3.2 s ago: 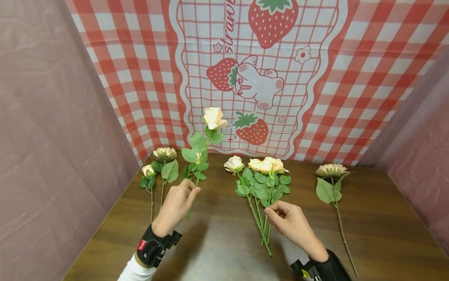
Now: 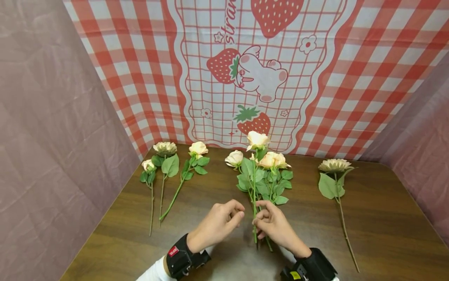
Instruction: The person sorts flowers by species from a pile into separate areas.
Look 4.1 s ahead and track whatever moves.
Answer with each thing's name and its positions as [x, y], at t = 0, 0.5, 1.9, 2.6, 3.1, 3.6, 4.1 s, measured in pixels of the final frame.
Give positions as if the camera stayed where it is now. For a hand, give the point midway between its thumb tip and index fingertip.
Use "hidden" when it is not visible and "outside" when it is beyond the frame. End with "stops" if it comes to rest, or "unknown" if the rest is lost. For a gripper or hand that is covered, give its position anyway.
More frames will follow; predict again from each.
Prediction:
peach rose with green stem: [189, 169] [189, 169] [189, 169] [190, 168] [190, 167] [196, 161] [203, 152]
left hand: [248, 212] [247, 212] [182, 197] [177, 195] [181, 199] [187, 199] [199, 195]

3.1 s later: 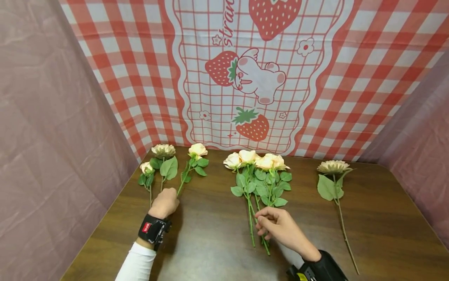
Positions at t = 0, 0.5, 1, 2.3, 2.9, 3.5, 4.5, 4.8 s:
peach rose with green stem: [188, 170] [194, 164] [201, 155] [248, 173] [256, 170] [259, 173] [257, 182] [257, 181]
left hand: [179, 201] [185, 202] [198, 198] [248, 227] [248, 223] [246, 222] stops
right hand: [260, 217] [258, 217] [258, 218] [244, 223] [250, 218] [256, 213] [261, 213] [264, 211]

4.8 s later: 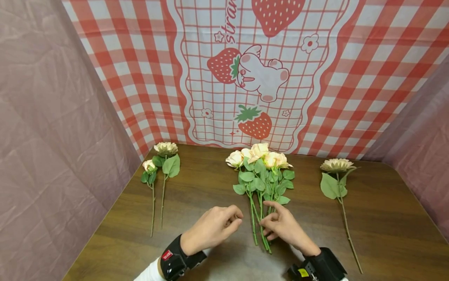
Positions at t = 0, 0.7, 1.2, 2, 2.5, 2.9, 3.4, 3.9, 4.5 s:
beige sunflower: [166, 169] [166, 169] [166, 169] [166, 168] [166, 165] [177, 159] [176, 150] [185, 142] [210, 144]
left hand: [246, 219] [231, 206] [174, 186] [167, 198] [169, 195] [173, 194] [177, 190] [186, 186] [207, 195]
right hand: [266, 210] [267, 214] [269, 213] [266, 215] [266, 216] [266, 217] [265, 217] [264, 218] [261, 223]

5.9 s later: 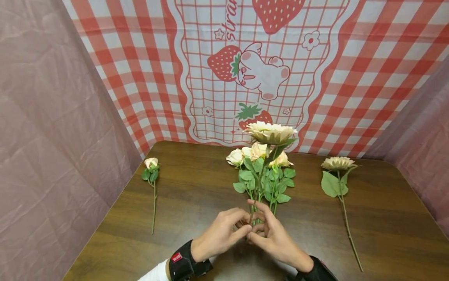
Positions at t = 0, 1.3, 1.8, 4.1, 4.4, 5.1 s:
beige sunflower: [264, 167] [319, 146] [365, 141] [367, 190] stops
left hand: [255, 226] [248, 212] [249, 212] [249, 212] [249, 213] [244, 207]
right hand: [252, 216] [296, 192] [336, 184] [369, 223] [365, 225] unknown

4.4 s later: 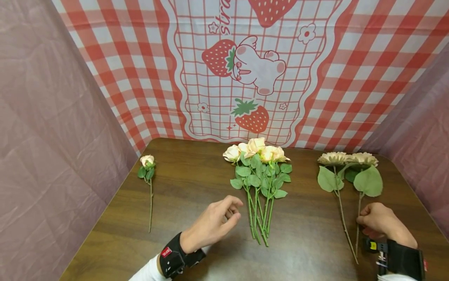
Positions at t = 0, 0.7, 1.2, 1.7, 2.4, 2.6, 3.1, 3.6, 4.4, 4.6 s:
small pale rosebud with brown stem: [150, 177] [150, 177] [150, 177] [150, 177] [150, 177] [150, 177] [148, 176] [155, 170] [177, 155] [181, 153]
left hand: [245, 210] [240, 204] [229, 195] [210, 182] [166, 188] [160, 192] [153, 193] [159, 190] [181, 175] [186, 175]

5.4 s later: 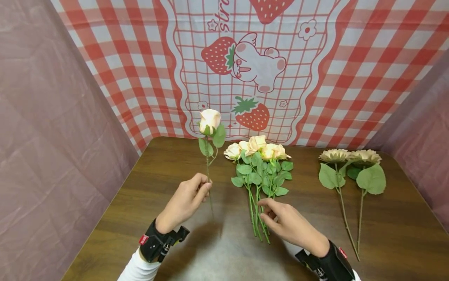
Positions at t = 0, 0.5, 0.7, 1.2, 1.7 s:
small pale rosebud with brown stem: [208, 156] [231, 172] [237, 175] [252, 174] hidden
left hand: [215, 185] [238, 201] [243, 206] [246, 204] unknown
right hand: [262, 210] [246, 221] [245, 226] [249, 222] unknown

